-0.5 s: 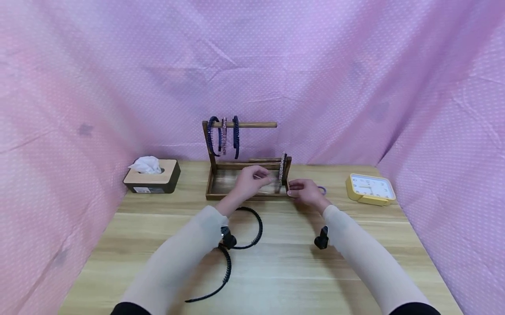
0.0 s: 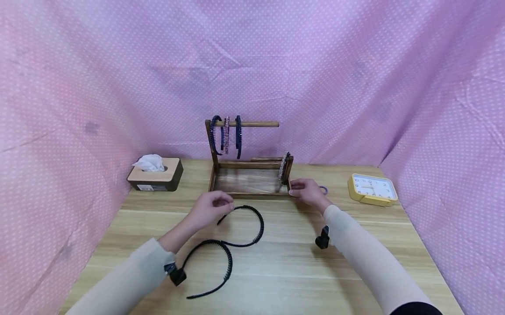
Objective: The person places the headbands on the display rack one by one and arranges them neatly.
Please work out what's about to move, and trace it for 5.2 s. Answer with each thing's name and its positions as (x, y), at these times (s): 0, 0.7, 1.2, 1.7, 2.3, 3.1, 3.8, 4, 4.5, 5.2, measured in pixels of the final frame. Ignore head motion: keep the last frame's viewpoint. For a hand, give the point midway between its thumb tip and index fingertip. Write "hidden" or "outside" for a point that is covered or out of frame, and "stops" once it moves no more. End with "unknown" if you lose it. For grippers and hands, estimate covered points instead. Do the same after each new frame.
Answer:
black toothed headband: (230, 261) (230, 261) (230, 259) (227, 253) (214, 242) (212, 229) (231, 188) (235, 179) (250, 161) (271, 157)
left hand: (231, 207) (228, 272) (228, 277) (224, 277) (204, 271) (200, 256) (217, 220) (225, 207) (243, 183) (266, 173)

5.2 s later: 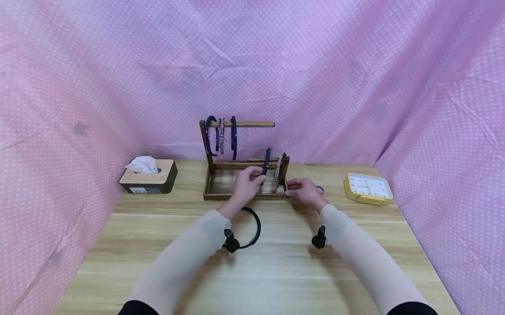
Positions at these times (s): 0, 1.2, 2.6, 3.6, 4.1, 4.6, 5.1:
black toothed headband: (259, 224) (259, 224) (259, 224) (259, 223) (259, 222) (257, 210) (251, 181)
left hand: (263, 174) (270, 176) (253, 234) (257, 242) (253, 245) (245, 235) (240, 211)

